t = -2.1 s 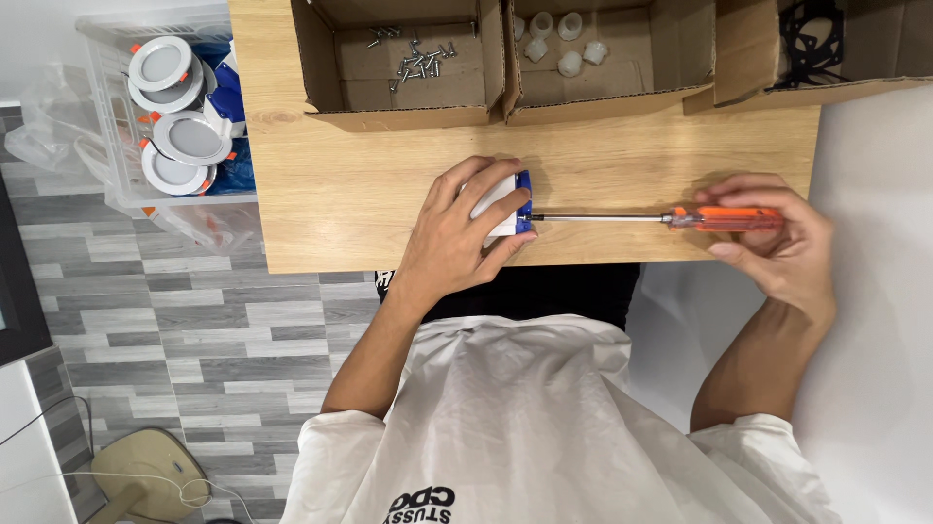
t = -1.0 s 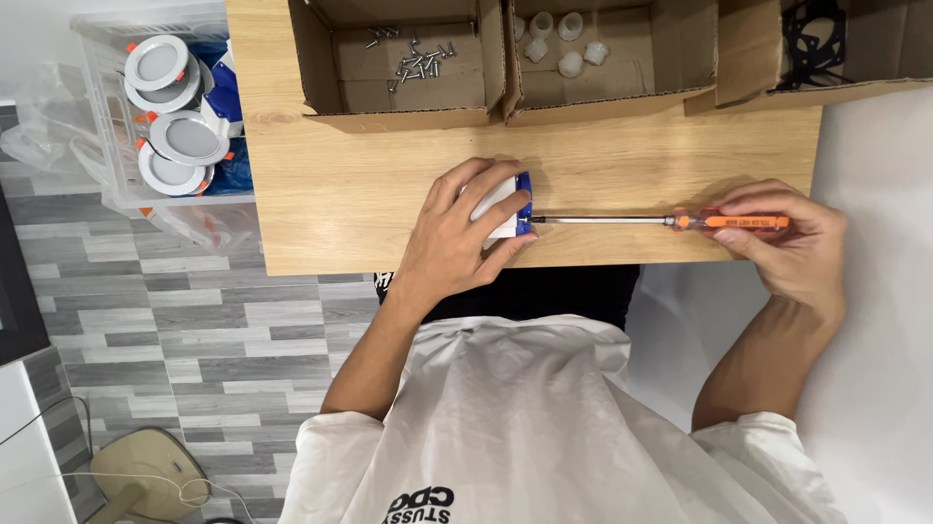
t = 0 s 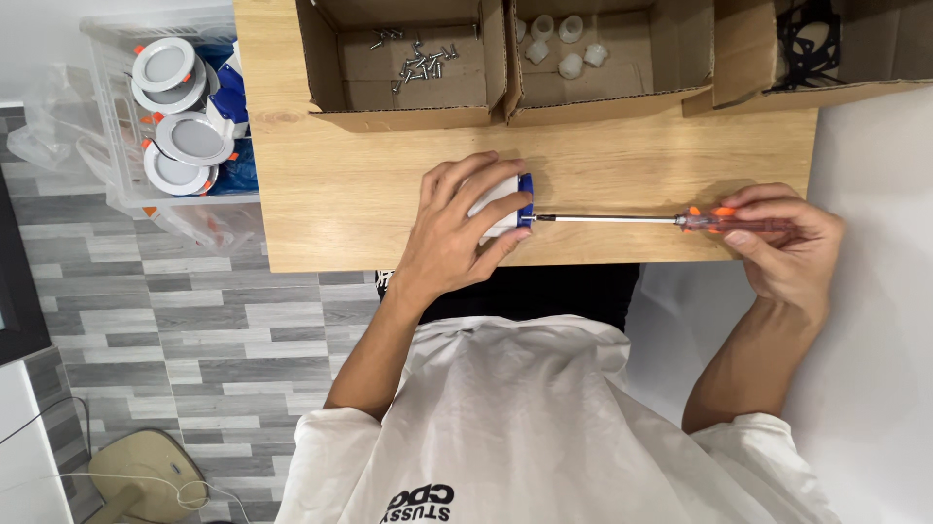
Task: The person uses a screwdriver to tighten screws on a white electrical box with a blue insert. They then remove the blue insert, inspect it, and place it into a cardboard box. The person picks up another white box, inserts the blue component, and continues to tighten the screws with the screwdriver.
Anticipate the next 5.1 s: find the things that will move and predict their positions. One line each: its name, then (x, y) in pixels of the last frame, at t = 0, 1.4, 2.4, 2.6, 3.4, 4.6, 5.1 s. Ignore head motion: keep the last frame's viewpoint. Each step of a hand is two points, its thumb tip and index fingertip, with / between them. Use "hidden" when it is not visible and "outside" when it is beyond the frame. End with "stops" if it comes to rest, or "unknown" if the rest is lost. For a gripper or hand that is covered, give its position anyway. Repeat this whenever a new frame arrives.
orange-handled screwdriver: (682, 220) (684, 228) (679, 237) (678, 239) (677, 240) stops
left hand: (530, 227)/(528, 201) (529, 244)/(519, 167) (526, 232)/(529, 208) (527, 233)/(531, 208) (521, 224)/(539, 204) stops
right hand: (729, 232)/(743, 213) (742, 242)/(754, 226) (742, 248)/(746, 234) (740, 250)/(745, 238) (739, 247)/(743, 237) (738, 234)/(710, 226) (709, 252)/(724, 257)

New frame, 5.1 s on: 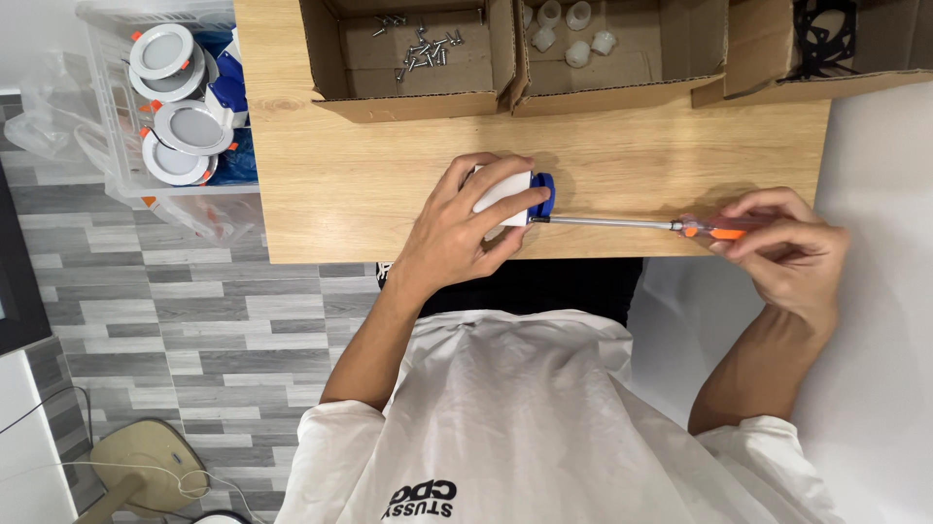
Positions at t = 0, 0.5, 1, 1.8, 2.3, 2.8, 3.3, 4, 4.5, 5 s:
right hand: (716, 245)/(732, 249) (730, 235)/(731, 216) (742, 219)/(716, 214) (747, 225)/(721, 220) (702, 259)/(716, 203) (719, 248)/(743, 230) (731, 230)/(729, 218) (742, 215)/(738, 208) (733, 250)/(763, 195) (726, 243)/(757, 230)

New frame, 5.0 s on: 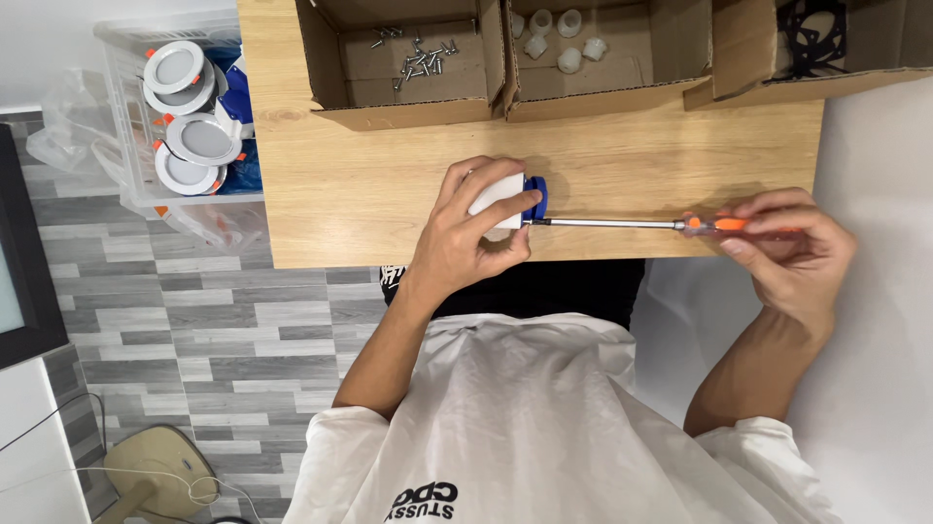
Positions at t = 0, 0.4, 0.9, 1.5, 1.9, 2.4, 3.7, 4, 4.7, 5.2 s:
orange-handled screwdriver: (684, 224) (689, 232) (700, 246) (712, 230) (732, 246) (706, 219) (680, 222) stops
left hand: (522, 216)/(536, 196) (530, 214)/(533, 197) (520, 232)/(529, 233) (447, 78)/(424, 86) (542, 228)/(520, 176) (544, 217)/(531, 182) (535, 219)/(533, 200) (537, 217)/(533, 199) (532, 212)/(533, 201) (524, 215)/(533, 202)
right hand: (722, 243)/(753, 229) (730, 256)/(756, 256) (745, 271)/(783, 274) (772, 256)/(790, 255) (836, 220)/(805, 219) (803, 228)/(794, 214) (769, 222)/(762, 211) (770, 222)/(761, 211) (766, 216)/(736, 219) (730, 238)/(752, 219)

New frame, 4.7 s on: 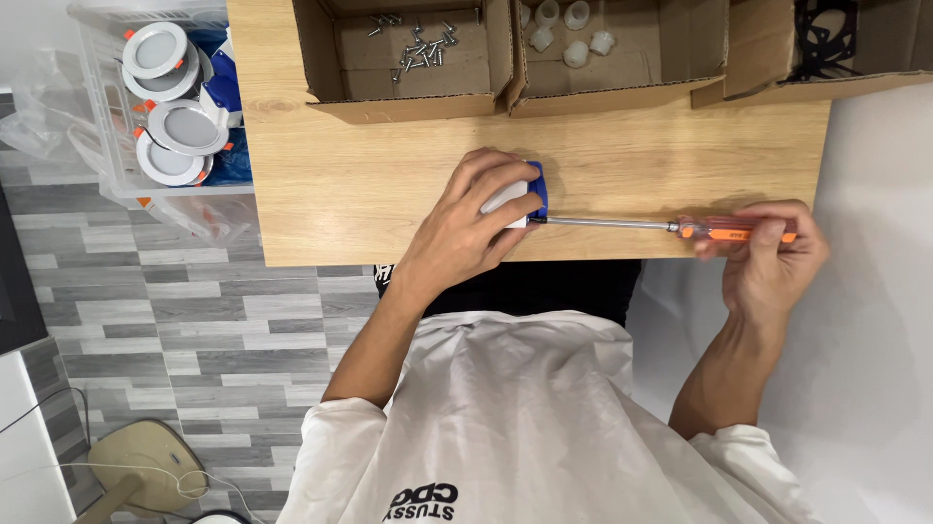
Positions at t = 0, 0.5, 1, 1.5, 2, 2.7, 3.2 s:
left hand: (538, 213)/(538, 202) (529, 215)/(538, 203) (533, 222)/(537, 206) (527, 223)/(534, 208) (523, 221)/(533, 211) stops
right hand: (773, 219)/(740, 220) (733, 240)/(756, 221) (736, 226)/(714, 223) (732, 229)/(718, 201) (721, 263)/(746, 195) (730, 253)/(746, 181) (725, 243)/(771, 207)

